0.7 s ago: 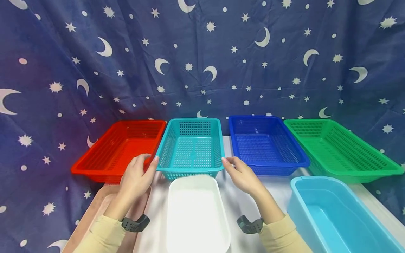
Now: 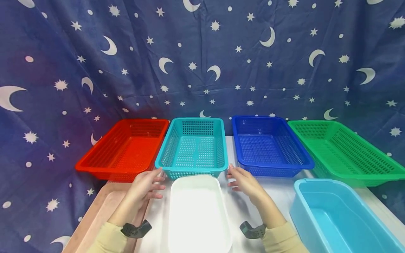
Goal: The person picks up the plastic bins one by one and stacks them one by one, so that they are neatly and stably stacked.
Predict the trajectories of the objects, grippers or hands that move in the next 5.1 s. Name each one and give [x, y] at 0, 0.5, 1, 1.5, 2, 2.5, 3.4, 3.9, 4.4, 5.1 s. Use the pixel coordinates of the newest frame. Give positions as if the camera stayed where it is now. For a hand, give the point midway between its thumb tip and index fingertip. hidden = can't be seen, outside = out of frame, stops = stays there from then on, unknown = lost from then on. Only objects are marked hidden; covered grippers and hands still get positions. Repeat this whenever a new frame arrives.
teal perforated plastic basket: [194, 148] [194, 148] [194, 148] [193, 147] [195, 147] [196, 147] [192, 133] [186, 126] [174, 122] [153, 118]
left hand: [159, 171] [162, 167] [161, 164] [158, 162] [159, 161] [159, 158] [155, 144] [146, 136] [133, 129] [105, 124]
right hand: [228, 169] [223, 166] [223, 165] [221, 165] [223, 164] [224, 162] [224, 152] [217, 143] [203, 137] [178, 132]

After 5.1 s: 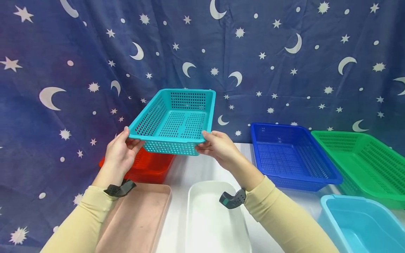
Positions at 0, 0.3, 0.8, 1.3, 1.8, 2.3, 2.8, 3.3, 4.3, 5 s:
teal perforated plastic basket: [177, 122] [166, 121] [153, 122] [145, 124] [140, 128] [141, 135] [144, 138] [146, 144] stops
left hand: [131, 125] [119, 124] [104, 127] [95, 131] [90, 135] [92, 140] [97, 145] [100, 151] [99, 158] [99, 160]
right hand: [200, 136] [188, 135] [176, 139] [166, 142] [157, 146] [157, 151] [159, 157] [160, 161] [162, 168] [160, 169]

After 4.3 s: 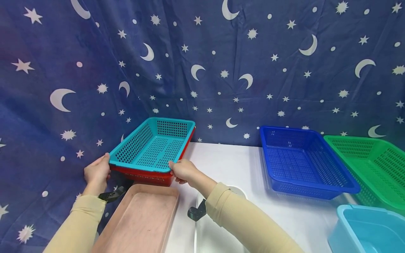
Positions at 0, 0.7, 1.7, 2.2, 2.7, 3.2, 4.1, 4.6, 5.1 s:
left hand: [108, 156] [108, 159] [108, 161] [108, 161] [105, 152] [126, 139] [189, 138] [217, 139] [232, 145]
right hand: [170, 169] [168, 169] [168, 170] [168, 170] [172, 168] [190, 162] [245, 148] [273, 148] [308, 154]

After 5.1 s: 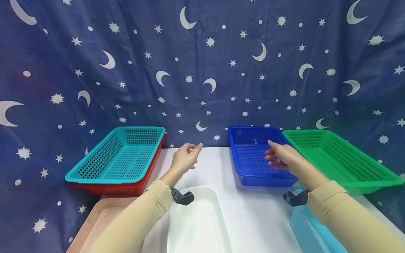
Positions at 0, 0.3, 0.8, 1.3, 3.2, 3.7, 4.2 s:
dark blue perforated plastic basket: [264, 155] [264, 155] [264, 155] [264, 155] [267, 154] [266, 153] [258, 149]
left hand: [199, 146] [210, 152] [228, 157] [232, 159] [238, 158] [236, 155] [227, 152]
right hand: [267, 148] [283, 150] [304, 154] [309, 166] [304, 166] [301, 165] [293, 161]

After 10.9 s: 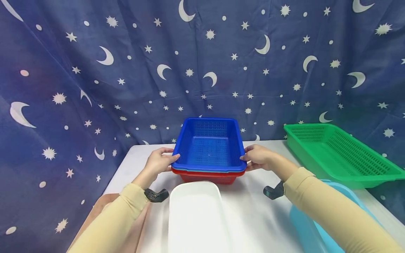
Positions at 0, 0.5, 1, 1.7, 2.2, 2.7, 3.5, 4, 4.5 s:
teal perforated plastic basket: [208, 171] [227, 170] [237, 168] stops
red perforated plastic basket: [208, 178] [229, 175] [244, 172] stops
dark blue perforated plastic basket: [210, 145] [222, 144] stops
green perforated plastic basket: [339, 154] [339, 154] [339, 154] [339, 154] [339, 154] [343, 151] [343, 148] [340, 144] [341, 136]
left hand: [176, 154] [188, 152] [223, 138] [276, 137] [288, 140] [299, 145] [316, 153] [310, 150] [303, 139]
right hand: [241, 156] [256, 154] [288, 141] [351, 141] unknown

